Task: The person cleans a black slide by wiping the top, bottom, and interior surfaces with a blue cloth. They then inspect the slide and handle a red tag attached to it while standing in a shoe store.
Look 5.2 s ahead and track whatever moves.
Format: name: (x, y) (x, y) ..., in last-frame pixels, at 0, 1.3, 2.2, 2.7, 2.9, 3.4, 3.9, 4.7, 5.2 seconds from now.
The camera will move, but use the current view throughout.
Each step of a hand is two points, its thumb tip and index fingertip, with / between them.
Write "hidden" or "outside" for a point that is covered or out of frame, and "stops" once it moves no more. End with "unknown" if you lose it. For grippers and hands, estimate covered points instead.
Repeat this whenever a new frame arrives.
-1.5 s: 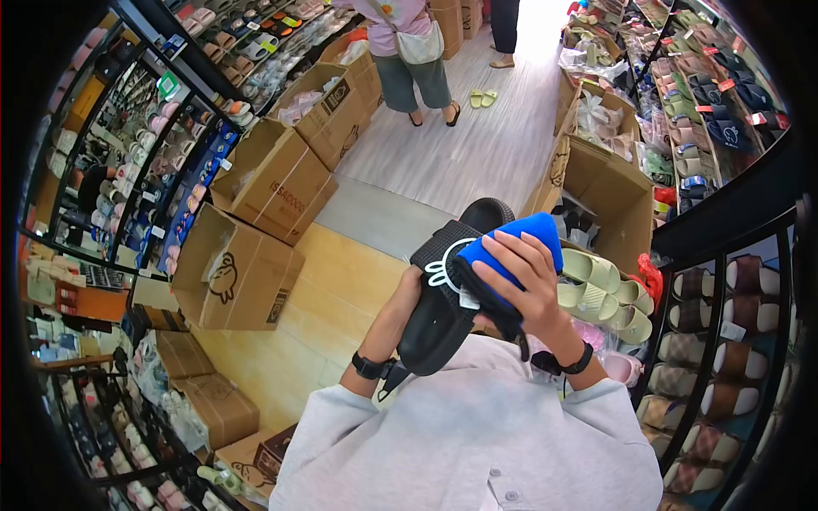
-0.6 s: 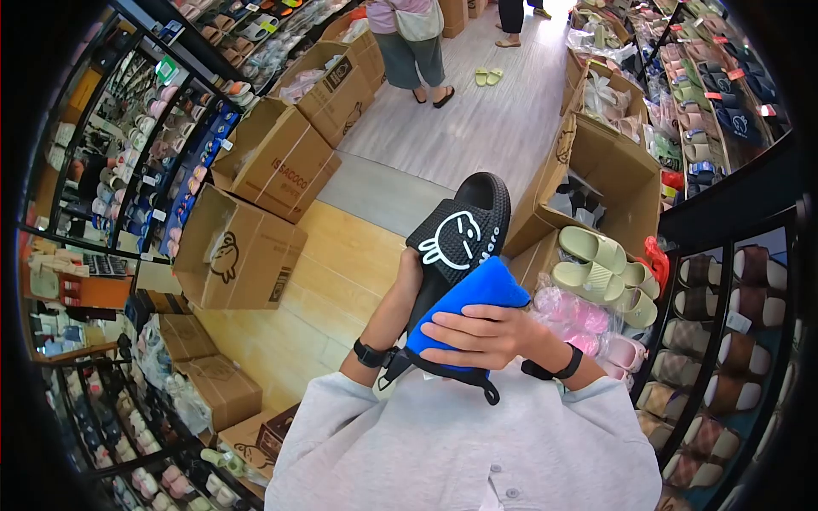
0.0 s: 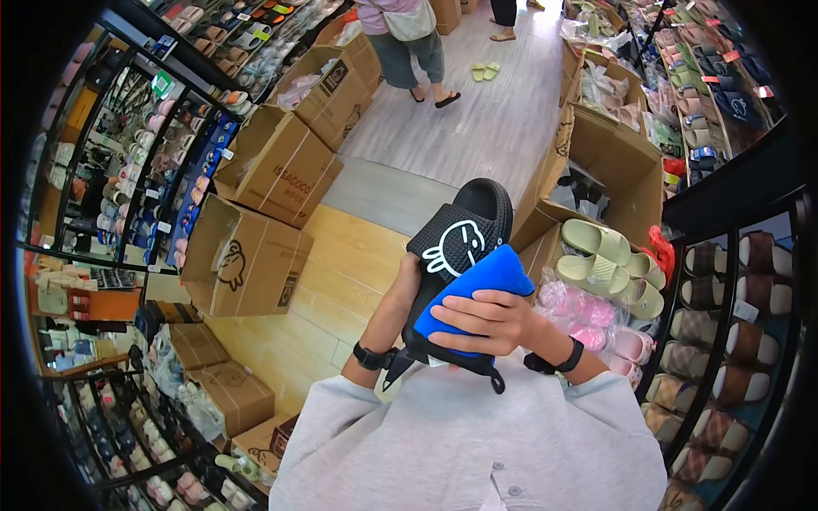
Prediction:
blue cleaning cloth mitt: (470, 304) (501, 269) (485, 300) (498, 291) (497, 288) (486, 294) (488, 296) (480, 316) (486, 298)
left hand: (423, 251)/(451, 256) (447, 255)/(442, 207) (466, 273)/(430, 206) (470, 277)/(430, 211) (468, 280)/(428, 215) (459, 282)/(427, 223) (461, 278)/(426, 215) (462, 275)/(422, 214) (457, 273)/(425, 211)
right hand: (449, 353)/(434, 331) (478, 320)/(472, 277) (456, 350)/(443, 320) (463, 335)/(463, 298) (465, 334)/(461, 295) (454, 337)/(449, 304) (463, 335)/(450, 310) (450, 346)/(432, 332) (452, 338)/(439, 314)

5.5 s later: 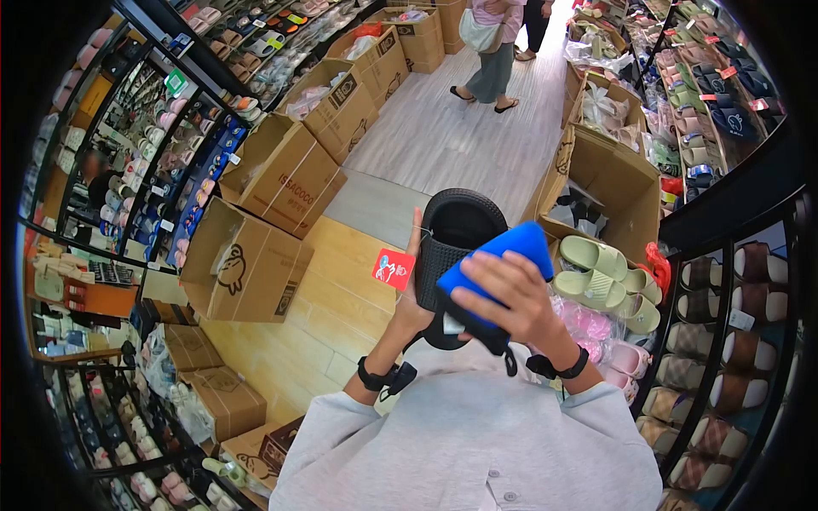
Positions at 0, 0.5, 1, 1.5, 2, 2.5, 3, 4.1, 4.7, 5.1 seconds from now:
black slide with rabbit print and red tag: (454, 255) (447, 251) (440, 250) (444, 245) (449, 244) (447, 243) (380, 285) (286, 427) (288, 471) (300, 499)
blue cleaning cloth mitt: (496, 278) (487, 280) (480, 278) (485, 273) (476, 284) (462, 293) (386, 330) (288, 432) (297, 494) (278, 504)
left hand: (458, 274)/(415, 212) (445, 261)/(411, 207) (426, 255)/(413, 207) (441, 251)/(412, 202) (437, 245)/(420, 200) (429, 256)/(419, 213) (364, 297)/(350, 266) (288, 433)/(260, 420) (288, 485)/(271, 471) outside/(277, 499)
right hand: (466, 316)/(455, 290) (457, 320)/(445, 293) (455, 323)/(440, 294) (458, 324)/(446, 284) (458, 322)/(437, 302) (449, 317)/(422, 310) (388, 353)/(359, 356) (320, 459)/(287, 457) (325, 509)/outside outside

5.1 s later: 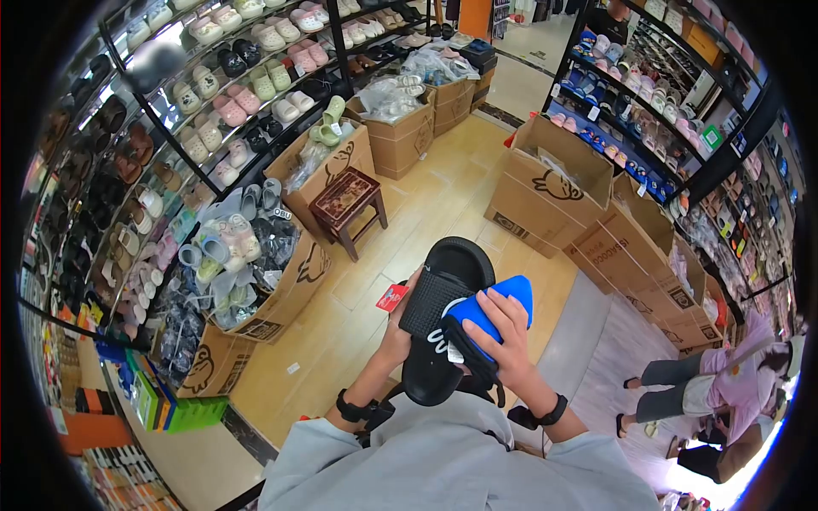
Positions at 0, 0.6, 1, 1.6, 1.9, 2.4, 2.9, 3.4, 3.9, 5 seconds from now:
black slide with rabbit print and red tag: (441, 314) (455, 314) (456, 308) (468, 304) (473, 297) (474, 296) (489, 300) (510, 298) (507, 306) (477, 289)
blue cleaning cloth mitt: (491, 323) (505, 323) (510, 332) (522, 320) (488, 343) (520, 311) (548, 295) (566, 292) (539, 336) (526, 297)
left hand: (419, 302)/(421, 267) (435, 300)/(440, 266) (421, 294)/(445, 274) (447, 279)/(459, 260) (445, 278)/(456, 256) (461, 279)/(466, 250) (485, 289)/(486, 252) (512, 299)/(500, 248) (504, 317)/(489, 266) (477, 288)/(461, 237)
right hand: (454, 357)/(459, 324) (464, 358)/(481, 316) (476, 387)/(484, 341) (490, 352)/(495, 322) (458, 368)/(451, 352) (477, 341)/(495, 306) (514, 313)/(536, 275) (533, 311)/(550, 273) (524, 363)/(517, 344) (505, 338)/(497, 308)

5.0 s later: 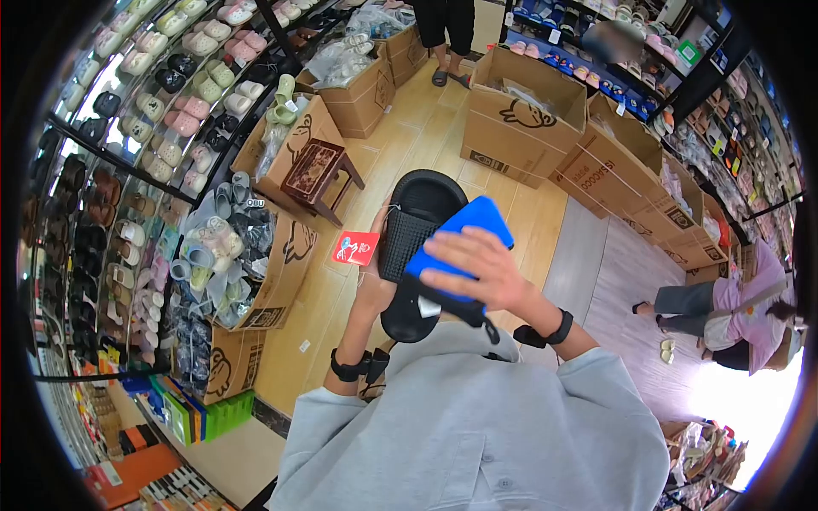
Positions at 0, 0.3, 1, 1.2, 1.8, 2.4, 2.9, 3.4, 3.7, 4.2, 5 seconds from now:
black slide with rabbit print and red tag: (413, 249) (412, 246) (397, 245) (391, 259) (409, 254) (418, 234) (412, 228) (420, 224) (428, 230) (435, 239) (407, 243)
blue cleaning cloth mitt: (460, 253) (435, 279) (418, 288) (431, 252) (453, 240) (452, 255) (433, 296) (422, 296) (421, 301) (425, 312) (447, 294)
left hand: (413, 248)/(388, 199) (399, 255)/(376, 208) (399, 275)/(358, 220) (409, 271)/(363, 213) (416, 255)/(384, 200) (426, 247)/(391, 189) (414, 232)/(380, 175) (420, 234)/(401, 177) (421, 238)/(413, 184) (423, 244)/(421, 191) (412, 251)/(379, 196)
right hand: (447, 299)/(424, 272) (419, 311)/(395, 297) (412, 314)/(379, 310) (413, 298)/(391, 258) (430, 277)/(417, 237) (441, 290)/(415, 267) (432, 326)/(400, 291) (418, 313)/(393, 290) (411, 316)/(396, 300) (407, 322)/(420, 303) (439, 298)/(427, 285)

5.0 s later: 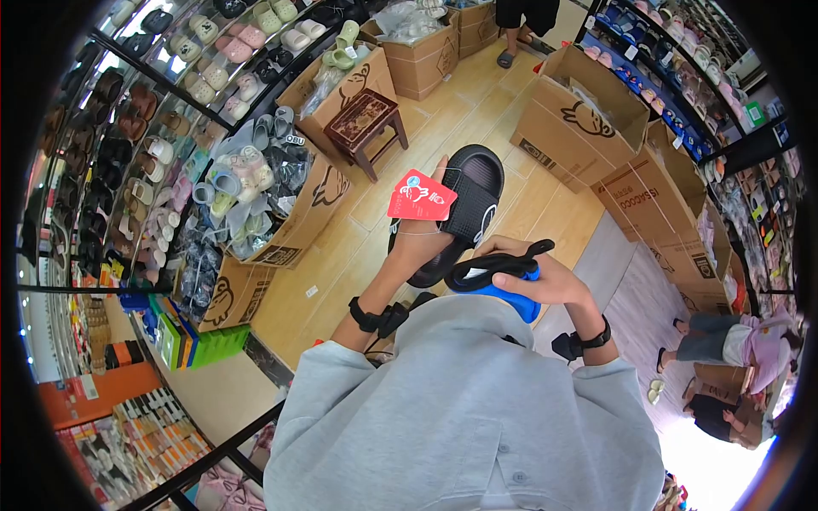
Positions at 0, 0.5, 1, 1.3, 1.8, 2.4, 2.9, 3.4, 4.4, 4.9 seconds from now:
black slide with rabbit print and red tag: (460, 215) (463, 222) (457, 228) (466, 231) (493, 243) (451, 229) (392, 248) (344, 247) (320, 255) (302, 252)
blue cleaning cloth mitt: (497, 278) (501, 267) (494, 259) (507, 257) (516, 284) (493, 234) (424, 210) (356, 229) (317, 216) (299, 216)
left hand: (463, 224)/(443, 159) (465, 238)/(450, 173) (464, 245)/(445, 183) (459, 262)/(451, 196) (487, 256)/(480, 208) (452, 231)/(434, 180) (371, 236)/(385, 229) (335, 242)/(314, 212) (290, 262)/(314, 227) (267, 239)/(306, 220)
right hand: (490, 281)/(477, 263) (498, 260)/(482, 239) (470, 298)/(465, 258) (489, 293)/(481, 258) (501, 317)/(487, 298) (465, 275)/(464, 231) (412, 217)/(413, 184) (354, 276)/(334, 241) (309, 253)/(306, 205) (307, 252)/(283, 243)

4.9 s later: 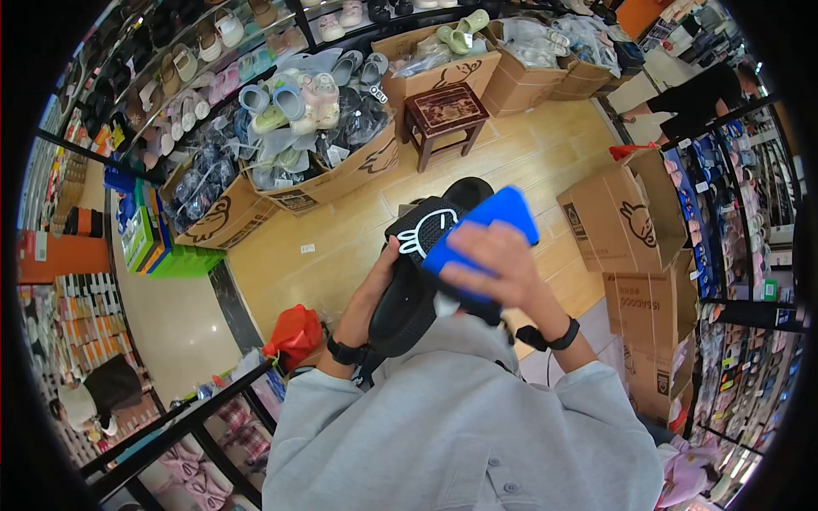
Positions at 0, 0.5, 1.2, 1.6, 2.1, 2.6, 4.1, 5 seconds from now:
black slide with rabbit print and red tag: (422, 264) (407, 250) (349, 264) (345, 272) (331, 264) (338, 308) (335, 334) (368, 323)
blue cleaning cloth mitt: (479, 243) (415, 298) (367, 302) (350, 234) (342, 258) (336, 303) (319, 311) (368, 238)
left hand: (387, 229)/(433, 224) (375, 231)/(413, 232) (308, 257)/(339, 232) (305, 266)/(326, 241) (286, 279)/(319, 246) (292, 300)/(325, 267) (280, 323)/(313, 293) (309, 321)/(334, 295)
right hand: (462, 287)/(444, 265) (408, 331)/(375, 330) (380, 321)/(348, 338) (364, 290)/(324, 259) (363, 316)/(318, 295) (349, 357)/(307, 326) (324, 356)/(290, 318) (359, 244)/(348, 220)

